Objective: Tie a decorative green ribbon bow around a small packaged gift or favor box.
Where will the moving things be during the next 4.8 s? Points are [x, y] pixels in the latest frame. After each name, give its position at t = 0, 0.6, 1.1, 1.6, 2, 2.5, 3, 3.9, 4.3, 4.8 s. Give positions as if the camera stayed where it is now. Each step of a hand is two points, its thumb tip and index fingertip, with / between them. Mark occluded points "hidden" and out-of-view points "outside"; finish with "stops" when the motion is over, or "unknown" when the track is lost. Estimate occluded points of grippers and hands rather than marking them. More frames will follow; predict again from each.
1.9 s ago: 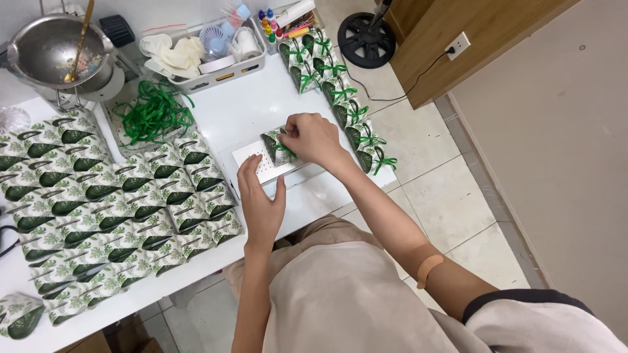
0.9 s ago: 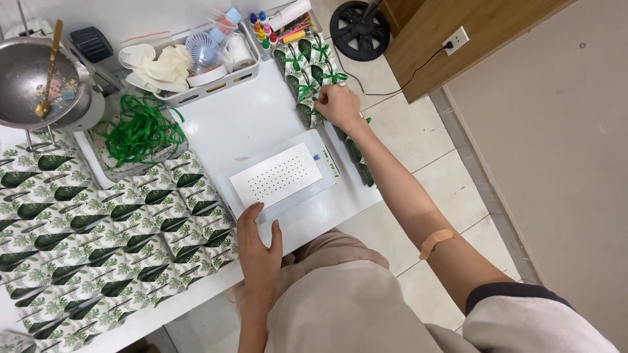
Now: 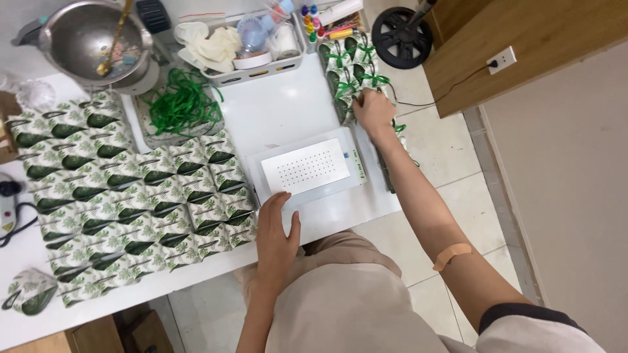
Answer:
green ribbon strand: hidden hidden hidden hidden [123, 112] [182, 54] [282, 198] [307, 202] [294, 207] [329, 189]
left hand: [295, 213]/[286, 194] [274, 227]/[265, 213] [197, 124]/[187, 119] [173, 107]/[170, 110] [77, 111]/[90, 110] [180, 77]/[176, 72] [316, 189]/[312, 187] [295, 231]/[297, 227] [254, 248]/[252, 241] [231, 231]/[229, 231]
right hand: [353, 101]/[361, 102] [313, 116]/[312, 108] [255, 165]/[254, 153] [256, 169]/[257, 160] [256, 164]/[257, 152] [282, 133]/[268, 136] [327, 145]/[303, 144] [312, 157]/[296, 154] [311, 157]/[299, 150] [322, 146]/[313, 138]

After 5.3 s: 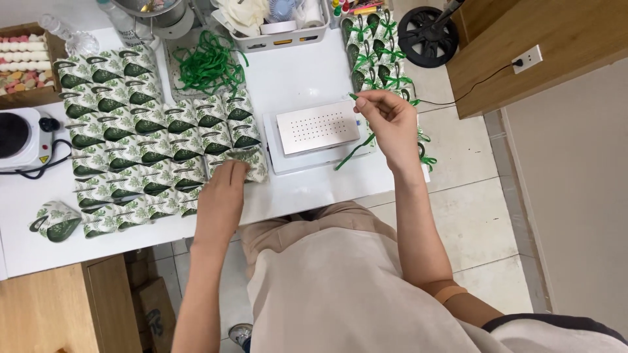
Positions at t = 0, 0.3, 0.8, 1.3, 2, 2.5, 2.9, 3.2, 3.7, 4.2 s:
leaf-patterned favor box: [247, 165] [293, 128] [312, 126] [306, 118] [305, 122] stops
green ribbon strand: [363, 144] [364, 146] [345, 154] [339, 152] [325, 116] [300, 124] [312, 121] stops
left hand: [239, 183]/[243, 169] [282, 133]/[293, 122] [305, 124]/[315, 115] [294, 124]/[290, 105] [295, 121]/[291, 117] [234, 170]/[228, 168] [282, 173]/[270, 164] [286, 163]/[274, 156] [284, 167]/[275, 161] [283, 177]/[269, 172]
right hand: [360, 103]/[356, 98] [371, 108]/[369, 103] [342, 125]/[341, 124] [320, 110]/[319, 107] [312, 118]/[310, 107] [342, 111]/[342, 109] [367, 112]/[371, 104] [361, 116]/[367, 104] [361, 119]/[366, 109] [369, 123]/[368, 117]

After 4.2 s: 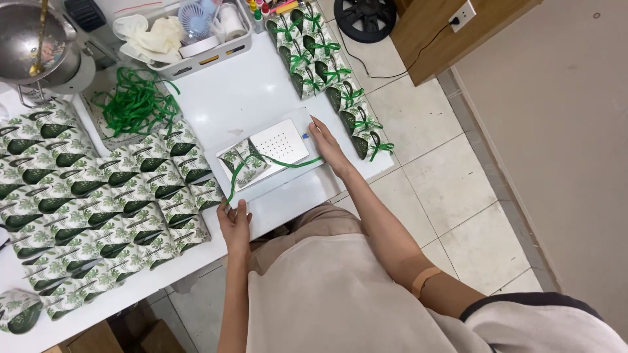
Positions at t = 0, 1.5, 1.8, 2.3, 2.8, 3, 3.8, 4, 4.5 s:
green ribbon strand: [254, 155] [243, 163] [256, 194] [240, 159] [242, 153] [240, 154] [234, 165] [241, 171] [260, 171]
white perforated stand with flat base: [267, 157] [244, 167] stops
left hand: [242, 203]/[227, 199] [232, 237]/[241, 238] [259, 215]/[266, 217] [233, 210]/[236, 208] [211, 233]/[225, 223] [190, 246]/[204, 240] [245, 196]/[242, 196] [254, 187]/[248, 175] [267, 182]/[258, 166]
right hand: [312, 126]/[312, 118] [297, 174]/[313, 165] [259, 185]/[262, 147] [276, 172]/[292, 141] [289, 167]/[275, 178] [289, 164]/[288, 169] [291, 163]/[290, 157] [281, 170]/[277, 164] [281, 172]/[282, 165]

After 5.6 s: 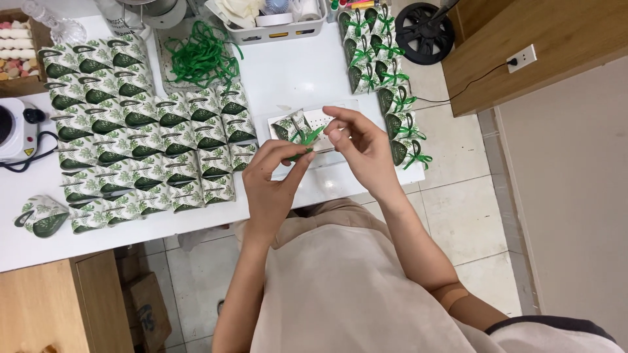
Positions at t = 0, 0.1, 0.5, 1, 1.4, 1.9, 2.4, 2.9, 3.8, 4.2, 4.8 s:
green ribbon strand: [310, 138] [308, 140] [297, 144] [295, 151] [284, 159] [322, 154] [307, 147] [304, 138] [306, 136] [304, 139] [308, 132]
left hand: [311, 155]/[306, 147] [310, 158]/[304, 150] [293, 153]/[288, 149] [291, 159]/[289, 163] [293, 185]/[290, 177] [324, 199]/[319, 195] [258, 172]/[257, 174] [236, 161]/[237, 164] [240, 162]/[217, 153] [304, 145]/[271, 114] [285, 139]/[276, 147]
right hand: [332, 133]/[329, 110] [323, 136]/[318, 122] [323, 143]/[323, 140] [312, 163]/[308, 160] [320, 149]/[315, 136] [331, 145]/[321, 145] [360, 109]/[350, 110] [367, 97]/[358, 97] [365, 108]/[360, 103] [324, 123]/[324, 121] [331, 121]/[320, 147]

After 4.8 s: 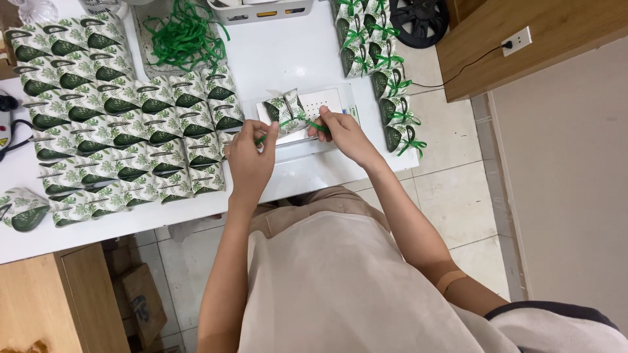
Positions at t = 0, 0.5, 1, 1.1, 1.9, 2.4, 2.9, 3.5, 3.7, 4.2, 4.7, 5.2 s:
leaf-patterned favor box: [286, 112] [284, 110] [284, 110] [284, 111] [286, 109] [287, 110] [286, 112] [287, 113] [289, 112] [288, 112] [285, 117] [292, 129]
green ribbon strand: [300, 119] [300, 120] [293, 118] [291, 117] [287, 121] [289, 125] [298, 134] [305, 131] [300, 121] [299, 130] [300, 133] [287, 129]
left hand: [276, 127]/[267, 135] [273, 122]/[279, 126] [282, 125]/[284, 116] [283, 125]/[283, 118] [294, 127]/[288, 111] [295, 130]/[291, 117] [294, 136]/[295, 128] [303, 129]/[303, 123] [295, 120]/[291, 116] [296, 127]/[294, 120] [293, 136]/[295, 130] [281, 129]/[280, 125]
right hand: [324, 107]/[312, 134] [322, 120]/[316, 130] [307, 126]/[304, 113] [304, 124]/[300, 102] [296, 128]/[295, 123] [300, 129]/[296, 123] [303, 121]/[295, 115] [304, 120]/[300, 121] [304, 110]/[302, 112] [309, 126]/[308, 125] [303, 144]/[286, 120] [298, 120]/[289, 109]

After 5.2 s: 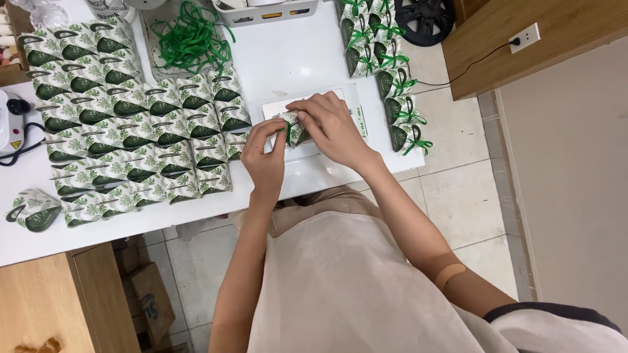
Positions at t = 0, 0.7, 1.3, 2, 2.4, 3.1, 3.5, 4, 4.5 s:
leaf-patterned favor box: [293, 128] [301, 140] [302, 139] [302, 138] [302, 138] [305, 140] [301, 137] [299, 111] [300, 116]
green ribbon strand: [289, 128] [283, 128] [283, 125] [283, 128] [284, 133] [284, 143] [302, 131] stops
left hand: [282, 129]/[281, 124] [283, 127]/[280, 126] [286, 127]/[282, 126] [280, 137]/[279, 129] [281, 149]/[281, 143] [291, 157]/[288, 149] [273, 157]/[262, 105] [303, 156]/[275, 100] [311, 136]/[294, 81]
right hand: [299, 119]/[290, 108] [298, 124]/[292, 120] [297, 114]/[286, 106] [300, 115]/[301, 114] [303, 112]/[305, 112] [303, 113]/[299, 106] [311, 168]/[301, 104] [322, 112]/[305, 78] [330, 147]/[325, 127]

